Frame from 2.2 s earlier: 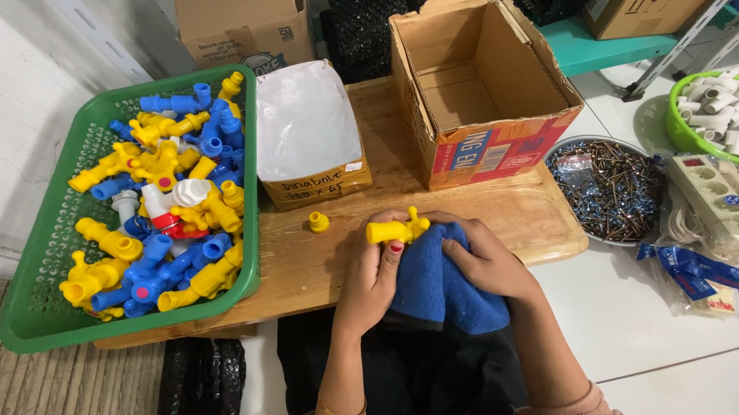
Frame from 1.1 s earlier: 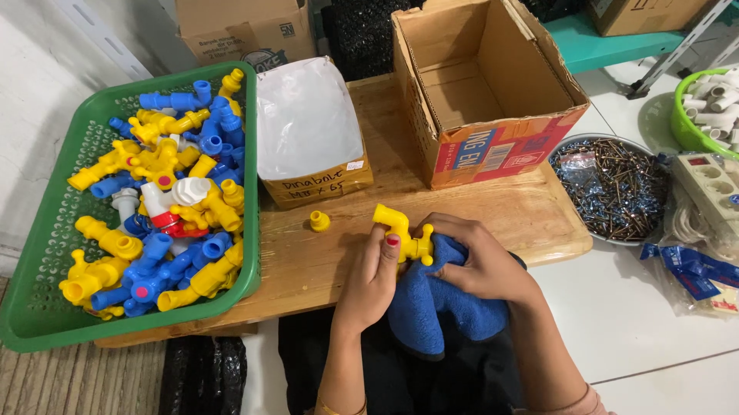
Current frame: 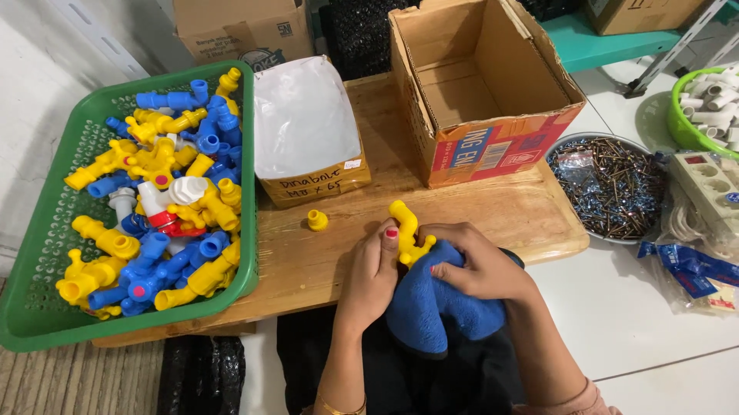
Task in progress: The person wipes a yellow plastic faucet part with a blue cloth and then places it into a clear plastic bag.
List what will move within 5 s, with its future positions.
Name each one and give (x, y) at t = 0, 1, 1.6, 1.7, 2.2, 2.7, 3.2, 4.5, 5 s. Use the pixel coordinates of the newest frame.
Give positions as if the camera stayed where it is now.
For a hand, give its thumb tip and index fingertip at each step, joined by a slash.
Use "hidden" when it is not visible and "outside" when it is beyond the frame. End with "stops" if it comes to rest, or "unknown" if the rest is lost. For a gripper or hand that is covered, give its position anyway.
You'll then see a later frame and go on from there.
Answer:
blue cloth: (441, 297) (445, 296) (452, 297) (449, 297) (450, 288) (452, 287) (454, 291) (454, 290) (451, 284)
left hand: (387, 223)/(414, 230) (388, 231)/(412, 230) (387, 227)/(413, 230) (391, 229)/(414, 239) (419, 257)/(408, 235) (434, 264)/(425, 237) (406, 251)/(410, 238) (407, 236)/(420, 225) (410, 253)/(411, 214)
right hand: (425, 268)/(418, 257) (426, 267)/(418, 252) (435, 254)/(426, 252) (430, 255)/(429, 257) (436, 245)/(429, 238) (436, 231)/(439, 250) (442, 244)/(432, 249) (448, 230)/(442, 245) (452, 231)/(438, 215)

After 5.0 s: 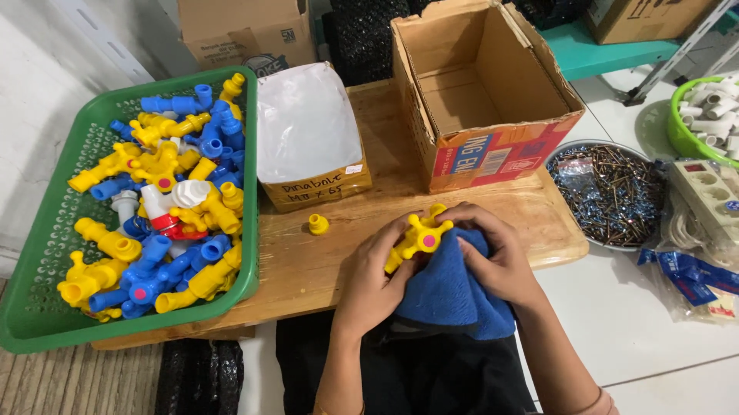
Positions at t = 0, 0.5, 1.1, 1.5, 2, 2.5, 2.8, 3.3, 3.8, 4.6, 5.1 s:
yellow plastic faucet: (416, 240) (413, 233) (413, 237) (414, 240) (414, 248) (413, 247) (412, 247) (408, 258) (407, 264) stops
blue cloth: (450, 290) (448, 294) (450, 300) (448, 297) (443, 301) (444, 300) (440, 300) (448, 304) (453, 312) (443, 318) (446, 315)
left hand: (410, 259)/(411, 220) (409, 255)/(420, 206) (410, 255)/(416, 219) (409, 257)/(411, 223) (426, 270)/(419, 229) (414, 270)/(413, 227) (420, 269)/(412, 232) (411, 267)/(411, 251) (414, 259)/(415, 266) (418, 261)/(414, 275) (412, 260)/(414, 269)
right hand: (452, 237)/(438, 222) (437, 254)/(420, 208) (432, 261)/(425, 221) (444, 248)/(429, 220) (441, 252)/(433, 223) (439, 249)/(428, 221) (441, 252)/(426, 218) (436, 263)/(436, 246) (427, 269)/(440, 261) (435, 271)/(440, 266) (456, 262)/(442, 264)

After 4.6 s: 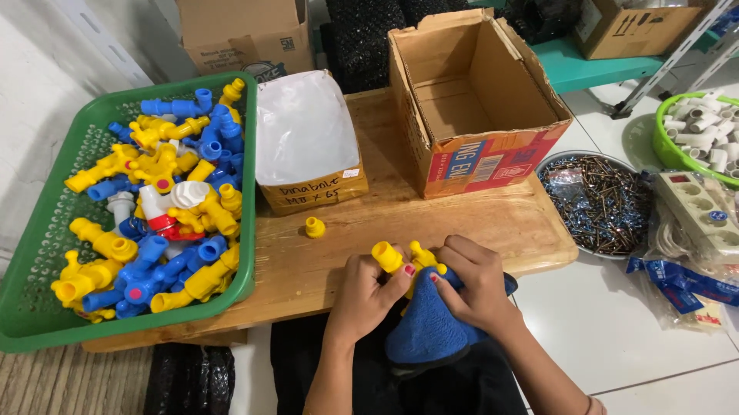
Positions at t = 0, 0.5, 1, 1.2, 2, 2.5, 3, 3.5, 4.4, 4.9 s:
yellow plastic faucet: (405, 265) (406, 266) (403, 252) (396, 250) (397, 254) (399, 253) (400, 251) (404, 254) stops
blue cloth: (435, 318) (439, 314) (429, 312) (433, 317) (436, 309) (438, 308) (437, 304) (443, 300) (431, 303) (451, 291)
left hand: (412, 261)/(408, 276) (406, 260)/(408, 269) (410, 258)/(417, 246) (393, 257)/(404, 247) (398, 270)/(403, 252) (400, 268)/(404, 253) (399, 269)/(406, 247) (403, 274)/(411, 255) (403, 275)/(408, 252) (416, 273)/(406, 252)
right hand: (429, 272)/(433, 267) (449, 263)/(435, 265) (423, 279)/(435, 265) (458, 294)/(460, 288) (425, 259)/(391, 232) (416, 264)/(394, 235) (410, 257)/(406, 247) (432, 235)/(419, 249) (421, 258)/(427, 266) (499, 253)/(466, 244)

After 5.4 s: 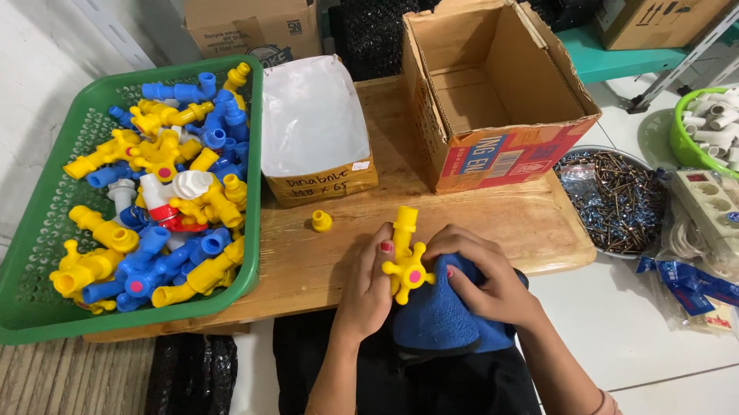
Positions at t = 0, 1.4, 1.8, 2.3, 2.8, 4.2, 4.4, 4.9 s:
yellow plastic faucet: (404, 257) (402, 240) (416, 248) (380, 269) (376, 255) (377, 264) (342, 281) (300, 320)
blue cloth: (448, 311) (447, 291) (434, 311) (443, 296) (478, 242) (493, 239) (533, 240) (533, 240)
left hand: (380, 239)/(408, 250) (396, 238)/(383, 216) (403, 249)/(409, 253) (359, 261)/(386, 245) (363, 261)/(372, 222) (399, 280)/(366, 253) (360, 289)/(326, 262) (274, 353)/(272, 304)
right hand: (440, 264)/(423, 258) (484, 254)/(458, 239) (442, 242)/(433, 240) (466, 255)/(480, 238) (488, 192)/(515, 188) (499, 277)/(474, 215) (429, 238)/(424, 198) (324, 243)/(323, 219)

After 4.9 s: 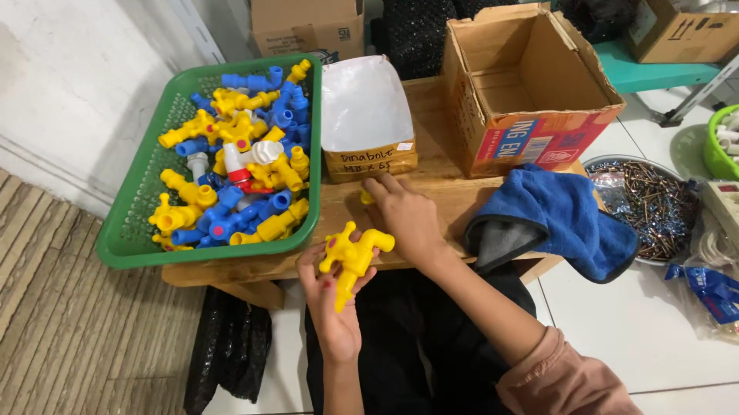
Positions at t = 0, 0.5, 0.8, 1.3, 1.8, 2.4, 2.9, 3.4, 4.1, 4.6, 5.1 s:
yellow plastic faucet: (353, 258) (387, 236) (395, 214) (385, 217) (384, 225) (382, 225) (382, 224) (382, 226) (382, 226) (378, 228) (377, 229)
small yellow nozzle: (367, 196) (424, 194) (425, 188) (421, 196) (420, 200) (420, 204) (421, 202) (419, 204) (419, 203) (418, 209) (415, 211)
left hand: (333, 278)/(329, 246) (400, 245)/(371, 219) (415, 211)/(400, 185) (404, 214)/(394, 188) (398, 219)/(394, 205) (397, 221)/(394, 203) (397, 221)/(394, 204) (396, 221)/(393, 207) (397, 222)/(392, 206) (393, 224)/(390, 206) (400, 222)/(395, 210)
right hand: (368, 210)/(369, 189) (424, 201)/(422, 182) (424, 197)/(417, 174) (414, 204)/(413, 185) (417, 209)/(414, 192) (416, 212)/(410, 194) (417, 210)/(413, 193) (416, 212)/(410, 195) (416, 212)/(409, 194) (411, 211)/(405, 195) (414, 194)/(396, 194)

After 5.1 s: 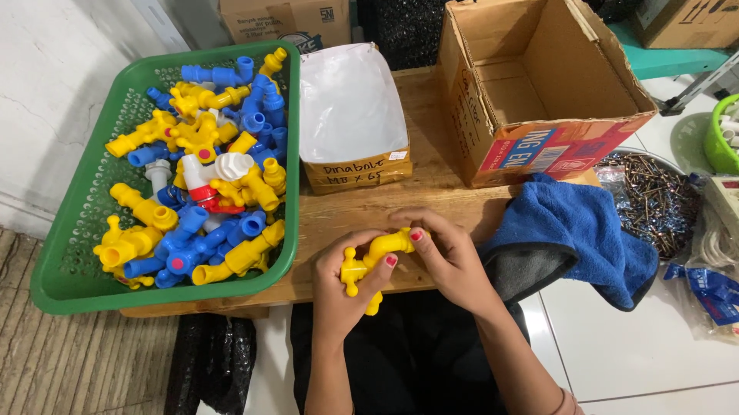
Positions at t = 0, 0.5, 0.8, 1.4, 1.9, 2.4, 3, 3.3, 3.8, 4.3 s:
left hand: (394, 256)/(388, 239) (388, 250)/(382, 235) (382, 249)/(377, 235) (378, 249)/(375, 238) (378, 249)/(375, 238) (379, 252)/(376, 240) (383, 251)/(382, 237) (376, 248)/(373, 229) stops
right hand: (410, 223)/(389, 220) (404, 241)/(392, 224) (394, 251)/(386, 223) (393, 251)/(384, 224) (395, 250)/(385, 226) (398, 248)/(386, 220) (413, 236)/(398, 225) (400, 243)/(388, 219) stops

